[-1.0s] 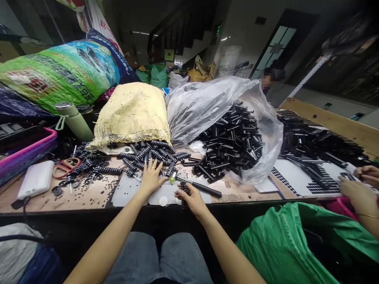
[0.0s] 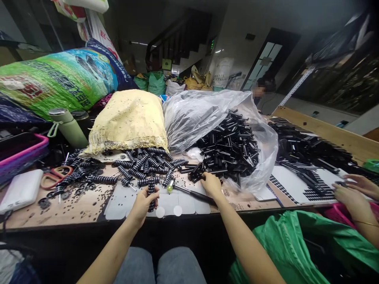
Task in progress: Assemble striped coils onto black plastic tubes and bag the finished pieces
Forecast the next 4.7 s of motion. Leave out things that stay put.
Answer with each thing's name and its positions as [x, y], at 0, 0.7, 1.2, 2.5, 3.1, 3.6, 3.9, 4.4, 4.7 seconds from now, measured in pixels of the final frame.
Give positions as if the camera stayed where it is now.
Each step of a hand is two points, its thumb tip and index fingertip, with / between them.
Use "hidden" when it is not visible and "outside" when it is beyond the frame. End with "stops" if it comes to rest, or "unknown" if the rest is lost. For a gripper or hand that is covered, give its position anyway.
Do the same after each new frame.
small mallet with yellow-green head: [191, 192] [191, 192] [191, 192] [179, 206] [161, 208] [190, 200] [202, 197] stops
black-and-white striped coil: [152, 196] [159, 188] [151, 200] [157, 198] [144, 198] hidden hidden hidden hidden
black plastic tube: [198, 177] [169, 187] [163, 203] [160, 196] [144, 198] hidden hidden hidden hidden
black-and-white striped coil: hidden hidden hidden hidden hidden hidden hidden [152, 183] [132, 202]
left hand: [161, 192]/[158, 191] [169, 186]/[166, 185] [155, 183]/[161, 179] [152, 205]/[161, 196] [161, 202]/[164, 192] outside [163, 185]/[166, 182] [149, 190]/[152, 185] [128, 205]/[134, 203]
right hand: [203, 179]/[202, 178] [167, 205]/[170, 170] [158, 233]/[165, 181] [185, 206]/[186, 215] [165, 216]/[165, 225] unknown

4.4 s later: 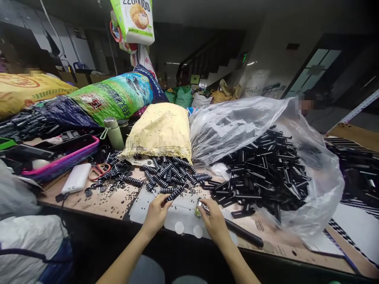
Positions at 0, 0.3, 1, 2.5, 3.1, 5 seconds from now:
black-and-white striped coil: [174, 195] [153, 210] [154, 199] [166, 185] [93, 216] hidden
left hand: [170, 201]/[173, 196] [150, 212]/[155, 211] [159, 197]/[162, 192] [169, 188]/[170, 184] [100, 209]/[101, 204] unknown
right hand: [200, 206]/[199, 202] [177, 203]/[175, 199] [172, 185]/[173, 183] [184, 192]/[181, 189] [127, 179]/[126, 181] [194, 190]/[196, 182]

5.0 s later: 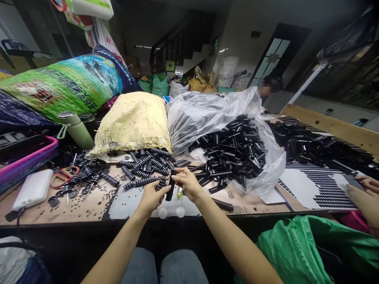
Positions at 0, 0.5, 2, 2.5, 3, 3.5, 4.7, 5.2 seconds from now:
small mallet with yellow-green head: [207, 199] [207, 199] [175, 196] [153, 199] [151, 204] [151, 206] [168, 198] [185, 193]
black plastic tube: [171, 185] [160, 199] [157, 195] [150, 196] [152, 197] [150, 199] hidden hidden
right hand: [173, 176]/[175, 168] [157, 223]/[161, 179] [178, 200]/[179, 211] [161, 205]/[163, 216] [160, 208]/[164, 217] [163, 207]/[167, 217] [185, 199]/[190, 203] [196, 188]/[198, 185]

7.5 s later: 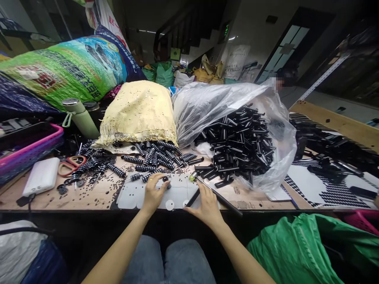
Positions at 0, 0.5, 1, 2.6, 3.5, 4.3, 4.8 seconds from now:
small mallet with yellow-green head: [217, 194] [217, 194] [217, 194] [190, 187] [207, 194] [171, 209] [190, 188]
black-and-white striped coil: [165, 181] [169, 189] [171, 198] [176, 192] [175, 191] [161, 195] hidden
black plastic tube: [193, 198] [184, 201] [175, 198] [177, 192] [177, 190] [161, 195] hidden
left hand: [168, 181]/[167, 177] [170, 174]/[173, 170] [177, 179]/[179, 182] [171, 194]/[174, 184] [169, 194]/[178, 188] [180, 198]/[181, 188] [8, 200]/outside
right hand: [187, 208]/[197, 182] [179, 220]/[188, 179] [173, 216]/[176, 177] [181, 193]/[184, 193] [206, 203]/[206, 212] [187, 214]/[188, 218] [203, 193]/[204, 189]

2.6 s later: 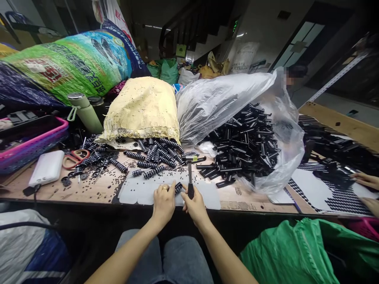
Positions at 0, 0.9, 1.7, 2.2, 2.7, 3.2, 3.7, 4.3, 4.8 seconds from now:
small mallet with yellow-green head: [191, 185] [208, 193] [176, 204] [193, 185] [210, 188] stops
black-and-white striped coil: [176, 189] [176, 188] [162, 191] hidden hidden hidden hidden hidden hidden
black plastic tube: [178, 189] [178, 187] [162, 191] hidden hidden hidden hidden hidden hidden
black-and-white striped coil: hidden hidden hidden hidden [137, 155] [154, 159] [175, 178] [162, 186] [174, 170]
black plastic tube: hidden hidden hidden hidden hidden [201, 156] [182, 184] [188, 197] [188, 197]
left hand: [171, 192]/[175, 182] [169, 191]/[179, 186] [181, 196]/[182, 186] [13, 190]/outside [135, 155]/[139, 156] [157, 167]/[157, 162] [186, 183]/[180, 186] [161, 190]/[162, 181] [175, 178]/[179, 167]
right hand: [181, 191]/[184, 191] [207, 202]/[206, 210] [187, 212]/[188, 215] [203, 192]/[205, 188] [214, 175]/[214, 172] [202, 161]/[198, 161] [180, 200]/[179, 164] [183, 215]/[191, 182] [184, 213]/[190, 181]

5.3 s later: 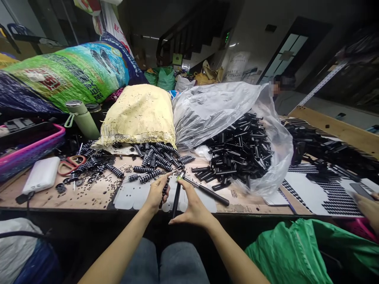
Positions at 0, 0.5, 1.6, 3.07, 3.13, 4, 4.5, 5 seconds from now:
small mallet with yellow-green head: [203, 189] [203, 189] [203, 189] [182, 188] [186, 187] [207, 193] stops
black plastic tube: [176, 200] [170, 198] [171, 192] hidden hidden hidden hidden hidden
black-and-white striped coil: hidden hidden hidden hidden hidden [142, 147] [141, 168] [179, 174]
black plastic tube: hidden hidden hidden hidden hidden hidden [202, 171] [191, 171]
left hand: [167, 176]/[171, 174] [168, 176]/[173, 180] [171, 194]/[173, 181] [76, 199]/[84, 182] [12, 210]/[12, 193] [141, 150]/[140, 147] [143, 158]/[145, 156] [191, 169]/[185, 169]
right hand: [171, 225]/[178, 181] [163, 223]/[175, 178] [164, 205]/[172, 180] [184, 194]/[187, 201] [187, 193]/[190, 199] [212, 157]/[213, 154] [203, 156]/[203, 157] [187, 184]/[196, 165]

